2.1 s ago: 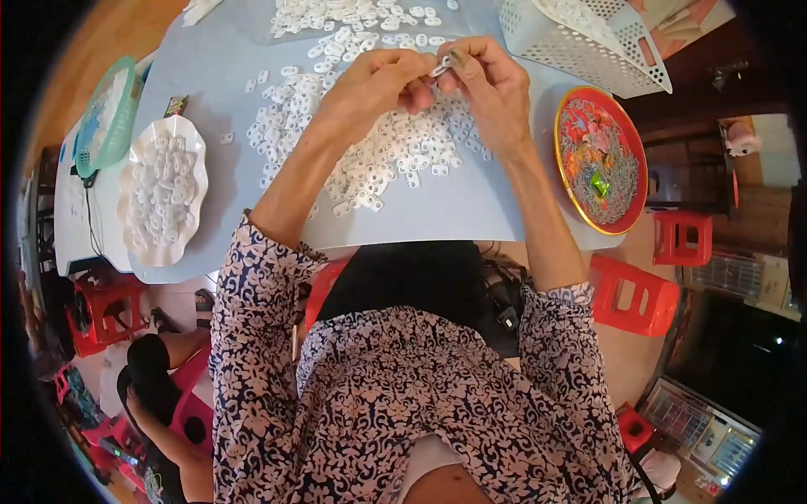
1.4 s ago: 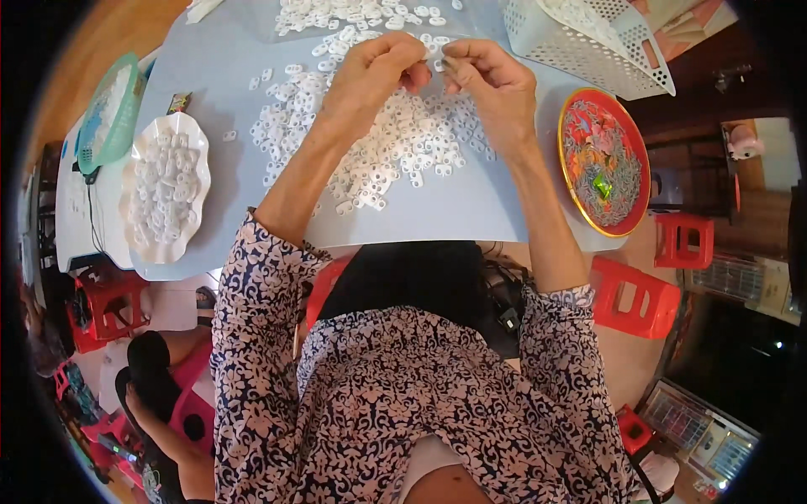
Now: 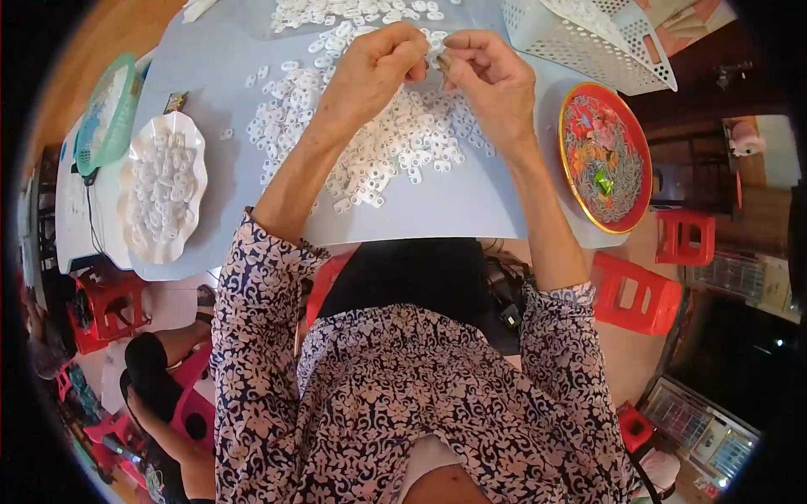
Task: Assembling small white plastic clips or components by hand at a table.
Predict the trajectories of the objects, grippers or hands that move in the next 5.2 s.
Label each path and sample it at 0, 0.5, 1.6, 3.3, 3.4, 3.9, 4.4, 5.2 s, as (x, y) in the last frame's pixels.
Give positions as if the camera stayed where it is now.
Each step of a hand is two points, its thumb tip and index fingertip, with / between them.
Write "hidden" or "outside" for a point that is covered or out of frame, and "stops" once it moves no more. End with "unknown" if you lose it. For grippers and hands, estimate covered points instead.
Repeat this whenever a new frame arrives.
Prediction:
white plastic clip: (432, 54) (439, 46) (435, 52) (434, 59) (436, 60) (435, 65) (438, 60) (513, 9)
left hand: (420, 45)/(425, 61) (425, 45)/(434, 64) (423, 47)/(418, 66) (424, 50)/(424, 70) (422, 52)/(418, 72) (422, 56)/(417, 72) (425, 57)/(420, 77) (405, 44)/(412, 59)
right hand: (444, 62)/(445, 45) (448, 59)/(449, 39) (434, 68)/(433, 45) (430, 76)/(434, 48) (428, 78)/(434, 53) (427, 77)/(437, 65) (437, 69)/(435, 65) (494, 35)/(491, 31)

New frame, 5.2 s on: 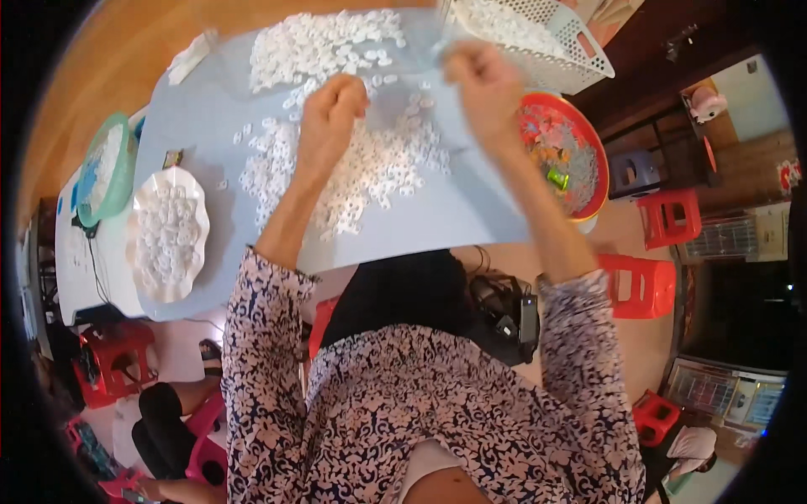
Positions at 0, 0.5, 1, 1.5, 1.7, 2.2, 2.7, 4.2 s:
small metal spring: hidden hidden hidden hidden hidden (453, 153) (452, 154) (400, 101)
left hand: (358, 100)/(366, 111) (335, 86)/(349, 100) (348, 90)/(360, 106) (361, 96)/(370, 115) (365, 97)/(371, 116) (369, 99)/(373, 117) (369, 101)/(373, 119) (377, 110)/(376, 106)
right hand: (430, 77)/(427, 74) (433, 95)/(429, 93) (393, 122)/(390, 118) (417, 122)/(409, 115) (410, 127)/(406, 121) (463, 140)/(461, 138) (462, 141)/(466, 141) (407, 104)/(406, 97)

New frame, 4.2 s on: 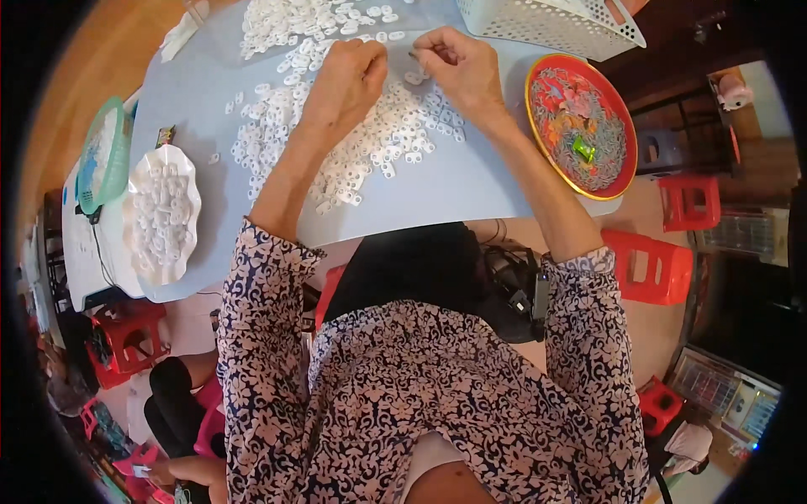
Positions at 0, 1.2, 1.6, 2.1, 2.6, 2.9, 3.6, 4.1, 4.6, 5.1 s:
small metal spring: (411, 53) (402, 61) (398, 63) (402, 65) (403, 67) (403, 58) (409, 58) (409, 60) hidden hidden
left hand: (385, 62)/(385, 58) (356, 69)/(353, 70) (376, 78)/(371, 73) (379, 74)/(389, 57) (389, 65)/(396, 47) (395, 63)/(400, 69) (397, 71)/(402, 81) (396, 74)/(399, 85) (397, 75)/(398, 89) (404, 78)/(401, 99)
right hand: (420, 56)/(419, 49) (409, 66)/(405, 58) (405, 68)/(403, 59) (410, 66)/(406, 55) (406, 69)/(401, 65) (412, 60)/(406, 58) (419, 57)/(413, 38) (418, 61)/(410, 58) (416, 63)/(410, 49) (417, 64)/(412, 48)

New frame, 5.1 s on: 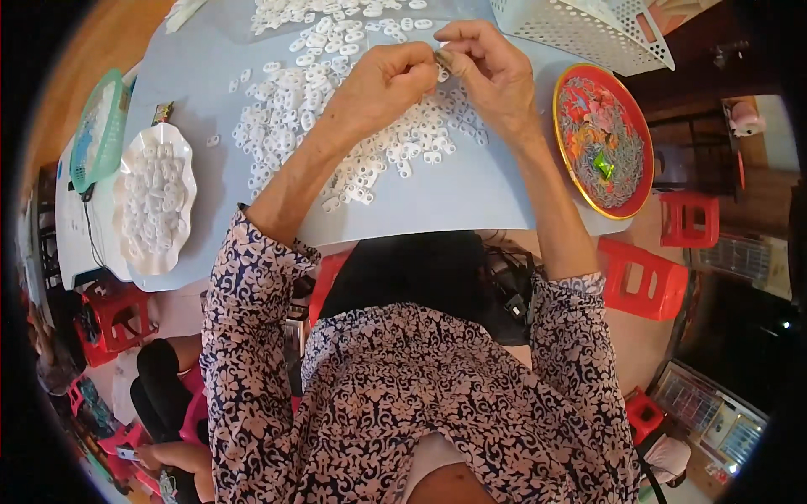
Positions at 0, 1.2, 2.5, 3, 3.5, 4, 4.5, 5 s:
white plastic clip: (438, 57) (437, 48) (437, 60) (439, 51) (461, 30) (439, 47) stops
left hand: (429, 70)/(423, 91) (430, 63)/(421, 78) (431, 66)/(425, 83) (423, 54)/(428, 64) (430, 70)/(438, 58) (416, 48)/(426, 50) (419, 48)/(423, 43) (426, 54)/(426, 46)
right hand: (444, 56)/(440, 38) (444, 49)/(447, 60) (445, 48)/(441, 59) (445, 46)/(440, 49) (470, 33)/(464, 31) (453, 41)/(439, 38) stops

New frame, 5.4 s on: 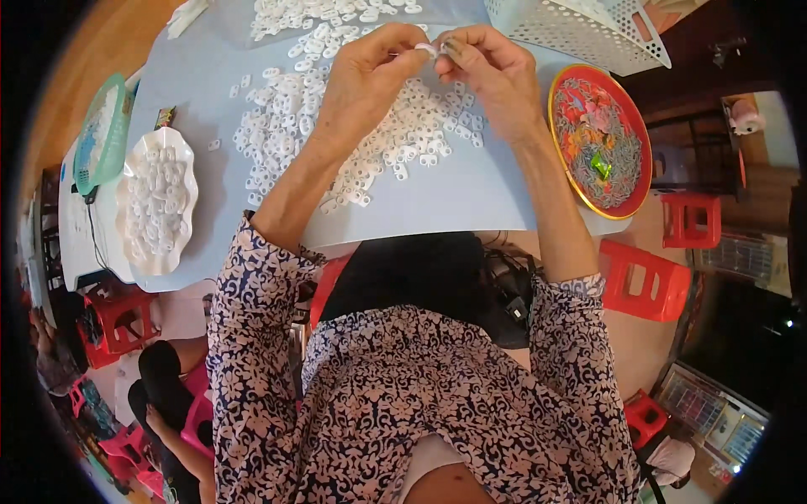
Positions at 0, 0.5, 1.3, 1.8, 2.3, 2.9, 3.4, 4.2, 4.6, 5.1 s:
white plastic clip: (429, 49) (413, 43) (423, 50) (418, 48) (422, 47) (426, 55) (429, 61) (431, 64) (429, 53) outside
left hand: (423, 57)/(427, 49) (405, 35)/(415, 32) (414, 42)/(419, 44) (410, 45)/(416, 62) (409, 46)/(407, 65) (411, 47)/(409, 68) (411, 52)/(413, 66) (417, 58)/(413, 77) (415, 58)/(411, 73) (386, 32)/(401, 44)
right hand: (453, 46)/(442, 43) (438, 57)/(432, 43) (427, 64)/(428, 43) (432, 57)/(431, 36) (434, 58)/(431, 36) (420, 76)/(422, 41) (418, 76)/(425, 54) (426, 73)/(431, 59) (437, 58)/(426, 47) outside

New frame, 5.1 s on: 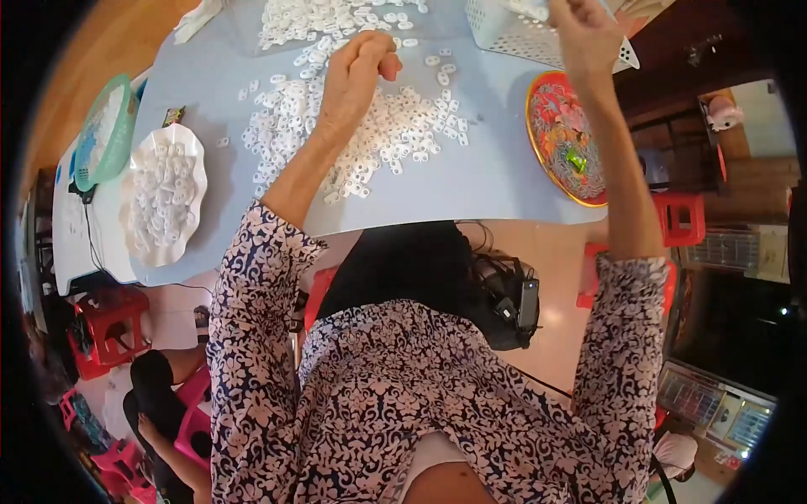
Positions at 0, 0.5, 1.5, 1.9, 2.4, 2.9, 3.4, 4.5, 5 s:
left hand: (390, 43)/(402, 54) (343, 25)/(368, 31) (377, 36)/(388, 42) (398, 52)/(403, 60) (398, 40)/(410, 57) (402, 44)/(413, 53) (354, 21)/(368, 26) (398, 55)/(408, 66) (401, 55)/(410, 67)
right hand: (548, 7)/(542, 5) (429, 42)/(425, 33) (412, 64)/(405, 56) (418, 48)/(412, 41) (419, 47)/(412, 44) (424, 44)/(419, 43) (410, 48)/(411, 55) (483, 90)/(478, 85) (493, 107)/(491, 108)

